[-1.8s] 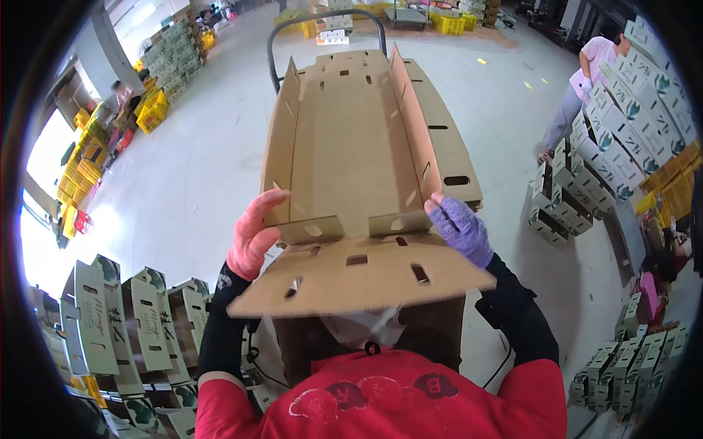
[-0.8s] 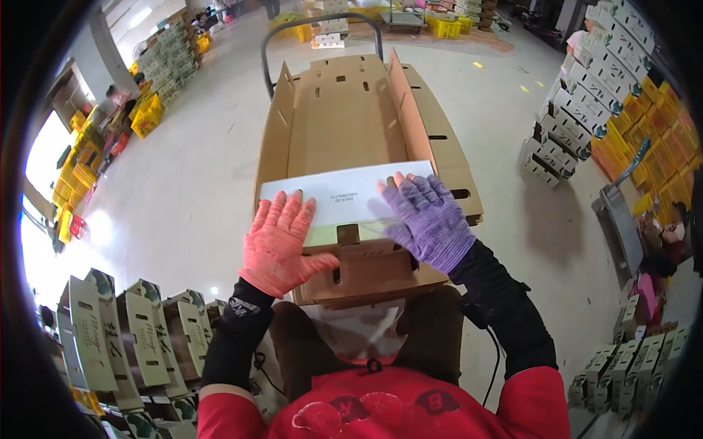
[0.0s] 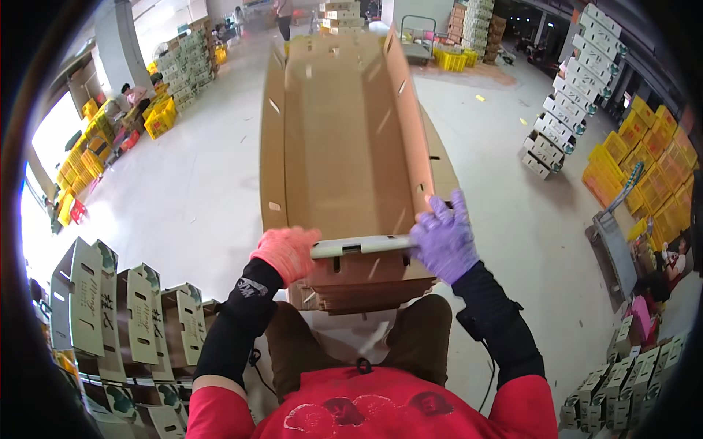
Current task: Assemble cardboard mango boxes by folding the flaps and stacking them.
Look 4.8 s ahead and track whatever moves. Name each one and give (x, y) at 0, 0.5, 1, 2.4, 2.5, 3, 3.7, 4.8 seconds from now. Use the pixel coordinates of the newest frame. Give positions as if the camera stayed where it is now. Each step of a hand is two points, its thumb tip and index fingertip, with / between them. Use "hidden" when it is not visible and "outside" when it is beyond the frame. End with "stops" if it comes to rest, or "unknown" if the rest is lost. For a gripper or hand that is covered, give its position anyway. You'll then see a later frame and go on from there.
printed cardboard mango box: (346, 148) (304, 188) (346, 228) (352, 212) (352, 213) (349, 212) (347, 194) (376, 169)
left hand: (313, 263)/(315, 236) (352, 231)/(341, 197) (279, 278)/(286, 265) (362, 267)/(381, 251) (360, 268)/(380, 252) (339, 247)/(352, 228) (275, 256)/(274, 238) (332, 226)/(333, 196)
right hand: (404, 243)/(409, 230) (379, 287)/(376, 275) (488, 233)/(495, 213) (422, 316)/(418, 302) (421, 318)/(416, 303) (414, 276)/(405, 258) (417, 238)/(432, 225) (421, 221)/(440, 201)

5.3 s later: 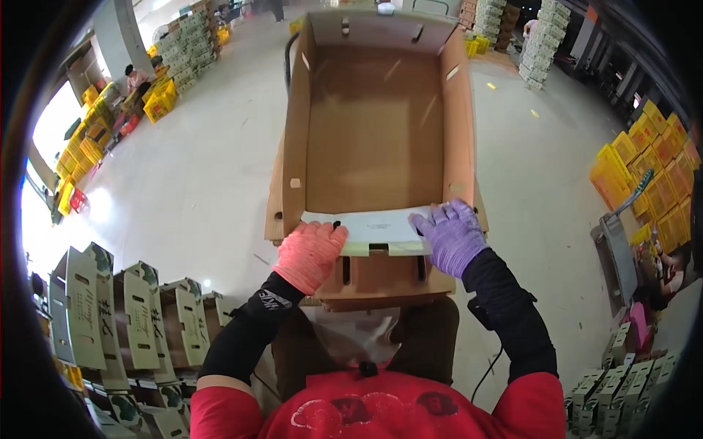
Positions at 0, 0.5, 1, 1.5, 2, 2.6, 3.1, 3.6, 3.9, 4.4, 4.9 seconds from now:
printed cardboard mango box: (379, 132) (384, 122) (359, 132) (342, 86) (43, 167) (52, 230) (57, 183) (57, 183) (56, 179) (55, 173) (79, 114)
printed cardboard mango box: (382, 274) (382, 274) (382, 274) (382, 274) (382, 274) (382, 274) (382, 274) (382, 274) (382, 274) (382, 274) (400, 60)
left hand: (337, 262)/(339, 233) (332, 261)/(345, 231) (397, 233)/(383, 181) (302, 128)/(296, 125) unknown
right hand: (429, 242)/(417, 211) (434, 259)/(423, 234) (403, 246)/(408, 216) (472, 152)/(469, 142) (460, 148)/(458, 146) (463, 149)/(461, 142) (482, 102)/(492, 99) (489, 125)/(492, 119) (485, 120)/(489, 116) (487, 120)/(489, 116) (473, 115)/(480, 118)

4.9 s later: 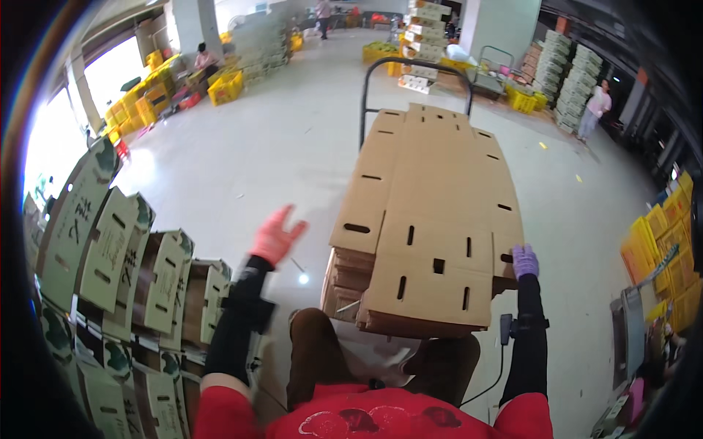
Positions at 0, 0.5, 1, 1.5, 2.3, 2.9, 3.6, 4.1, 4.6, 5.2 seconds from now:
printed cardboard mango box: (434, 203) (433, 230) (427, 236) (427, 233) (438, 240) (424, 222) (454, 210) (443, 188) (449, 172) (458, 200)
left hand: (298, 222)/(287, 206) (325, 245)/(310, 227) (355, 274)/(363, 240) (382, 275)/(377, 261) (445, 281)/(448, 269) (321, 207)/(307, 185) (315, 241)/(342, 222) (351, 219)/(341, 214) (381, 291)/(400, 258) (407, 257)/(409, 232)
right hand: (513, 247)/(520, 249) (530, 286)/(535, 279) (499, 290)/(506, 282) (467, 295)/(481, 282) (473, 349)/(466, 343) (484, 291)/(491, 269) (486, 279)/(502, 263) (482, 245)/(496, 236) (458, 290)/(462, 265) (475, 261)/(479, 238)

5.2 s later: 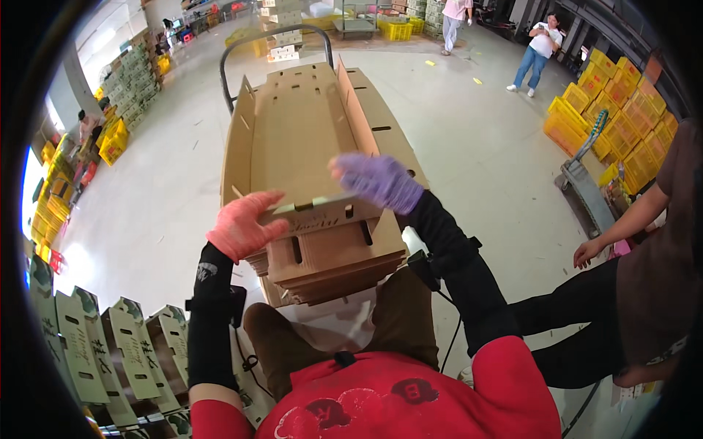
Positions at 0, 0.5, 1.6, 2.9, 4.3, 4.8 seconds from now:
printed cardboard mango box: (302, 148) (302, 163) (293, 151) (307, 156) (305, 157) (338, 157)
left hand: (276, 225)/(274, 201) (201, 196)/(211, 171) (295, 191)/(287, 195) (250, 191)/(250, 185) (226, 241)/(217, 217) (330, 180)/(334, 148)
right hand: (345, 198)/(343, 173) (426, 130)/(404, 128) (319, 178)/(325, 171) (358, 139)/(373, 123) (343, 258)/(332, 227) (470, 187)/(461, 182)

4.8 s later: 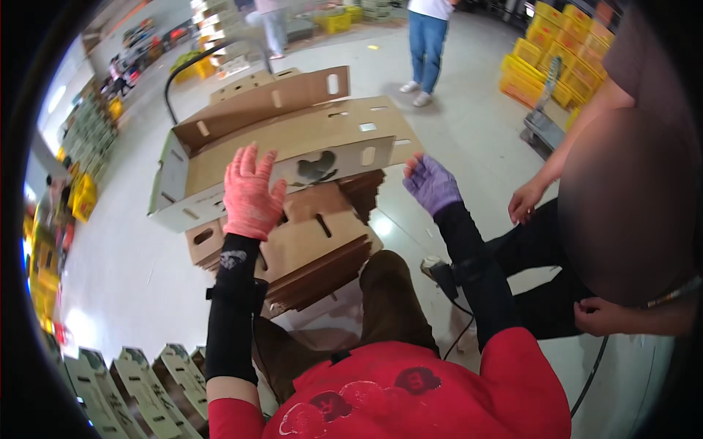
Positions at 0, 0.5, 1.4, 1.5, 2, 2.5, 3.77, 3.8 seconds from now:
printed cardboard mango box: (280, 159) (313, 162) (264, 211) (256, 208) (244, 194) (242, 191) (239, 180) (238, 180)
left hand: (279, 183)/(275, 151) (296, 197)/(291, 190) (222, 309)/(212, 292) (220, 304)/(209, 291) (246, 252)/(240, 234) (274, 228)/(279, 208) (186, 262)/(193, 240) (185, 264)/(195, 241)
right hand: (425, 158)/(416, 156) (458, 152)/(448, 148) (362, 178)/(337, 171) (353, 186)/(332, 184) (306, 208)/(311, 192) (325, 258)/(305, 237) (324, 203)/(321, 185) (322, 196)/(323, 179)

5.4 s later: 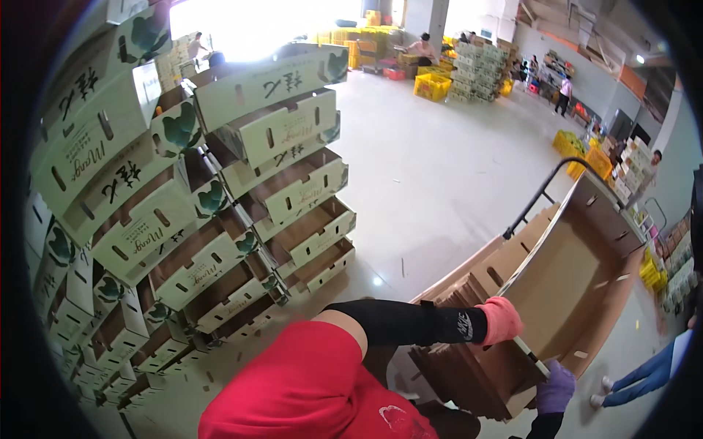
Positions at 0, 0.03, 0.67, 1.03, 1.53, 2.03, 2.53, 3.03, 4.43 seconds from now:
printed cardboard mango box: (571, 280) (568, 282) (307, 23) (288, 42) (286, 40) (292, 36) stops
brown cardboard box blank: (507, 368) (507, 368) (507, 368) (507, 368) (507, 368) (551, 301) (543, 325) (545, 327) (552, 307)
left hand: (491, 334)/(494, 332) (497, 329)/(499, 327) (271, 62)/(273, 57) (263, 31)/(258, 22) (271, 40)/(288, 9) (488, 262)/(481, 242) (481, 280)/(498, 248) (488, 319)/(498, 307) (529, 330)/(535, 319)
right hand: (539, 379)/(545, 362) (545, 376)/(553, 361) (541, 406)/(532, 416) (532, 411)/(535, 410) (555, 405)/(559, 400) (564, 375)/(567, 380) (541, 410)/(553, 409) (547, 398)/(560, 396) (536, 385)/(550, 377)

